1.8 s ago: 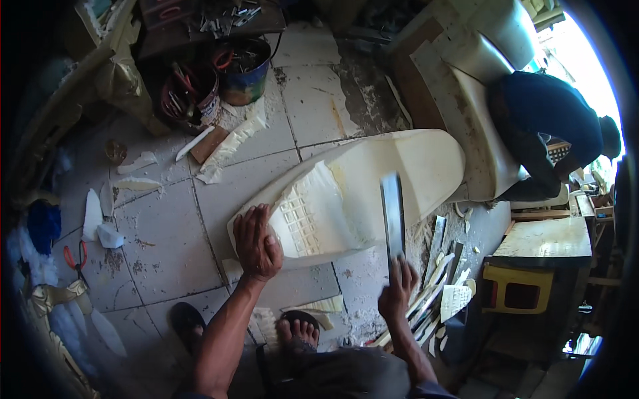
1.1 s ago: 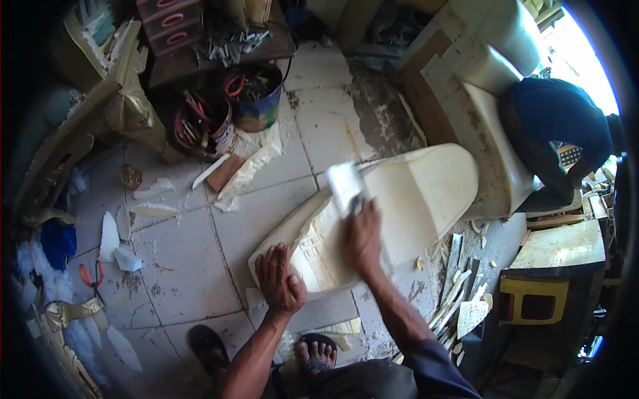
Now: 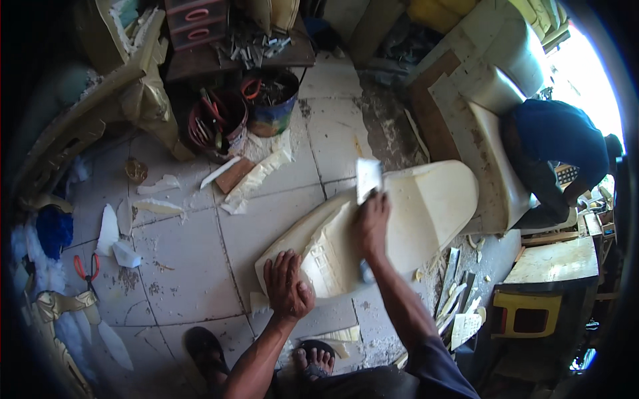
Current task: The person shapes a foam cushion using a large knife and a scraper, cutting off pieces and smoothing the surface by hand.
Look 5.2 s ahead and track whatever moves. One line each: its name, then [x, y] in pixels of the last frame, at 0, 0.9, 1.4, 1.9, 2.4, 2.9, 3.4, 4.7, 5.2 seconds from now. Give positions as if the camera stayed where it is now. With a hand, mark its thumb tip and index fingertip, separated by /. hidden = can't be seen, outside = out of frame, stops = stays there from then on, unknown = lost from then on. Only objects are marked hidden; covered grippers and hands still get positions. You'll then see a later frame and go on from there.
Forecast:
cream foam seat cushion: [377, 224] [369, 227] [372, 232] [365, 233] [368, 234] [366, 234] [373, 231] [362, 228] [376, 227]
flat rectangular metal scraper: [369, 214] [339, 223] [393, 206] [348, 220] [369, 209] [375, 202] [357, 213] [344, 212] [381, 211]
right hand: [351, 218]/[359, 201] [345, 232]/[349, 209] [370, 214]/[371, 201] [354, 228]/[354, 208] [359, 223]/[361, 200] [357, 215]/[357, 196] [355, 222]/[353, 204] [350, 208]/[351, 190] [367, 211]/[367, 198]

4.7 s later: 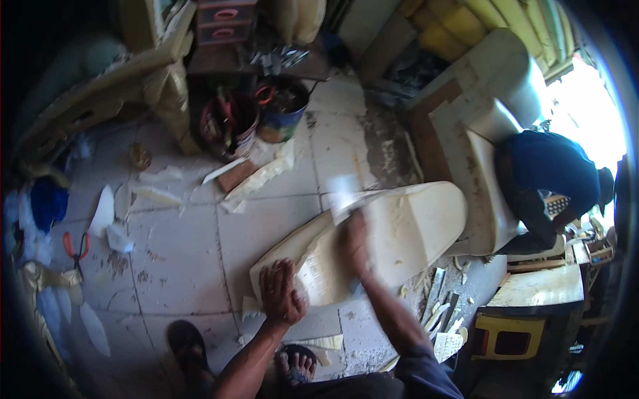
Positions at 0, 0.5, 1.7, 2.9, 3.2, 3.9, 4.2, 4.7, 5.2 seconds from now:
cream foam seat cushion: [367, 241] [381, 242] [379, 241] [385, 242] [387, 242] [385, 237] [384, 235] [402, 247] [409, 236]
flat rectangular metal scraper: [349, 225] [387, 228] [390, 222] [382, 223] [374, 231] [334, 245] [336, 239] [433, 322] [413, 317]
left hand: [297, 289]/[290, 262] [305, 290]/[299, 262] [303, 289]/[296, 263] [307, 294]/[304, 267] [305, 296]/[300, 269] [300, 286]/[294, 260] [298, 284]/[291, 258] [357, 359]/[357, 336] [395, 210]/[372, 204]
right hand: [356, 222]/[359, 204] [373, 227]/[375, 214] [375, 222]/[375, 209] [364, 233]/[372, 216] [348, 251]/[356, 232] [334, 256]/[332, 241] [334, 245]/[338, 223] [421, 328]/[428, 325] [401, 322]/[408, 324]

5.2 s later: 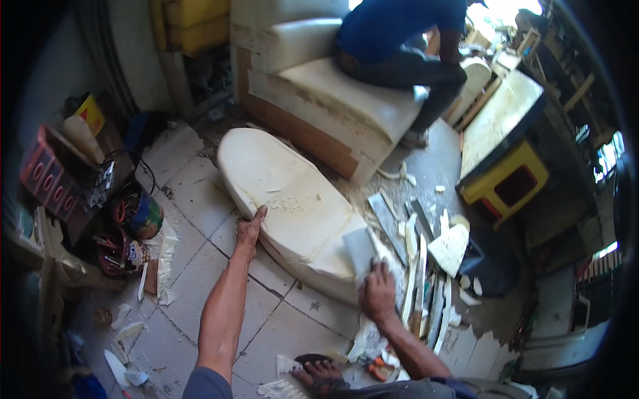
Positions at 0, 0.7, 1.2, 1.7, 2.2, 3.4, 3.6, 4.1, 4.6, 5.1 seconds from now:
cream foam seat cushion: [302, 211] [291, 279] [297, 267] [296, 274] [300, 273] [295, 271] stops
flat rectangular metal scraper: [367, 267] [350, 291] [360, 266] [354, 278] [361, 273] [361, 263] [340, 274] [330, 281] [337, 275] [347, 267]
left hand: [264, 208]/[254, 216] [251, 298]/[238, 275] [251, 289]/[239, 266] [253, 297]/[240, 274] [256, 297]/[244, 274] [256, 294]/[243, 272] [252, 295]/[240, 273] [254, 293]/[241, 271] [257, 294]/[244, 273] [258, 289]/[245, 269]
right hand: [360, 280]/[370, 276] [351, 315]/[339, 295] [359, 293]/[350, 269] [353, 306]/[343, 284] [360, 299]/[350, 277] [351, 306]/[336, 283] [354, 297]/[336, 276] [344, 304]/[322, 285] [354, 298]/[338, 277] [356, 294]/[338, 274]

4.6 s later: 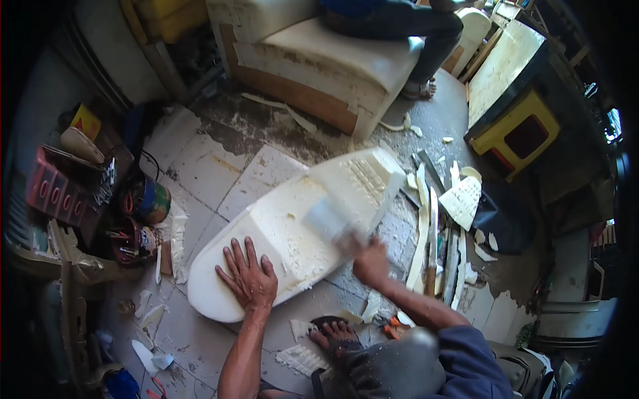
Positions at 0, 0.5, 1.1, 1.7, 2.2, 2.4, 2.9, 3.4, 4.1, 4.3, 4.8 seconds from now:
cream foam seat cushion: [296, 231] [296, 230] [303, 231] [294, 231] [293, 231] [296, 231] [294, 231] [305, 244] [301, 245] [302, 247] [307, 248]
flat rectangular metal scraper: [341, 233] [352, 224] [358, 224] [337, 242] [336, 242] [348, 234] [334, 249] [354, 186] [330, 206] [323, 212] [316, 219]
left hand: [262, 261]/[246, 240] [262, 255]/[247, 237] [269, 261]/[253, 241] [262, 260]/[245, 240] [263, 259]/[247, 241] [263, 255]/[247, 236] [264, 259]/[249, 241] [260, 275]/[237, 263] [260, 280]/[235, 267] [262, 284]/[238, 273] [265, 288]/[240, 275]
right hand: [361, 256]/[342, 235] [363, 252]/[343, 232] [367, 253]/[352, 231] [352, 264]/[329, 248] [356, 263]/[329, 249] [364, 244]/[346, 224] [351, 275]/[328, 258] [341, 194]/[344, 185] [324, 212]/[321, 198] [317, 225]/[314, 211] [312, 229]/[307, 210]

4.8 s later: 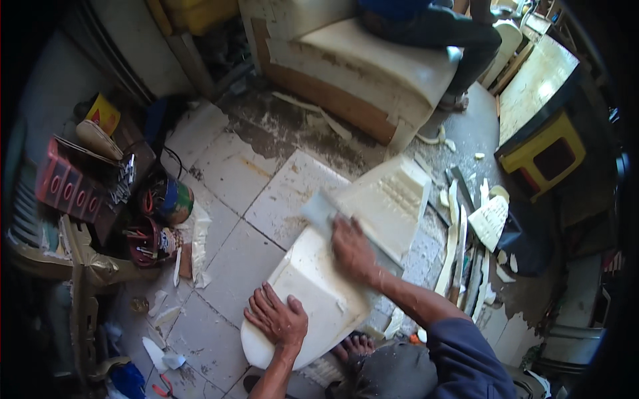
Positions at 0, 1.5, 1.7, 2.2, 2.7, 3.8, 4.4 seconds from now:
cream foam seat cushion: [336, 261] [336, 260] [335, 262] [336, 267] [340, 271] [333, 273] [331, 275]
flat rectangular metal scraper: [347, 231] [401, 188] [361, 234] [355, 246] [408, 190] [345, 242] [373, 220]
right hand: [342, 241]/[339, 221] [353, 263]/[345, 252] [371, 231]/[367, 217] [365, 239]/[363, 223] [365, 241]/[358, 225] [353, 243]/[349, 224] [375, 222]/[369, 200]

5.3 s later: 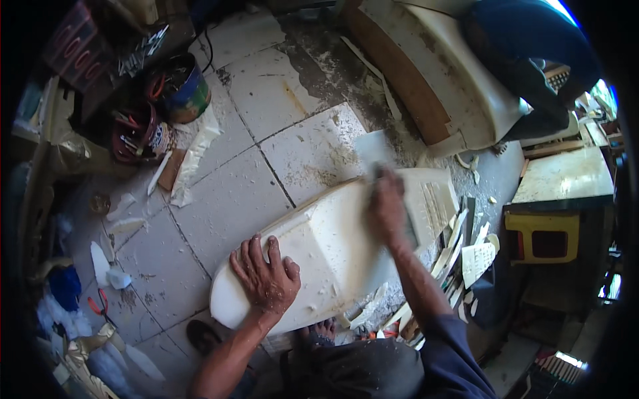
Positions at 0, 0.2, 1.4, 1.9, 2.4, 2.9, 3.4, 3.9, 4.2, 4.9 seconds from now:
cream foam seat cushion: [337, 247] [342, 251] [338, 250] [341, 252] [346, 253] [350, 243] [348, 248] [348, 248] [346, 252] [334, 263]
flat rectangular metal scraper: [385, 185] [417, 173] [392, 180] [415, 183] [382, 216] [372, 227] [400, 223] [419, 223] [425, 210] [370, 232]
right hand: [384, 193]/[387, 176] [387, 184]/[390, 168] [381, 193]/[384, 172] [393, 188]/[397, 165] [376, 226]/[377, 206] [372, 235]/[378, 216] [382, 244]/[387, 228] [390, 241]/[396, 224] [372, 242]/[379, 222] [380, 229]/[388, 210]

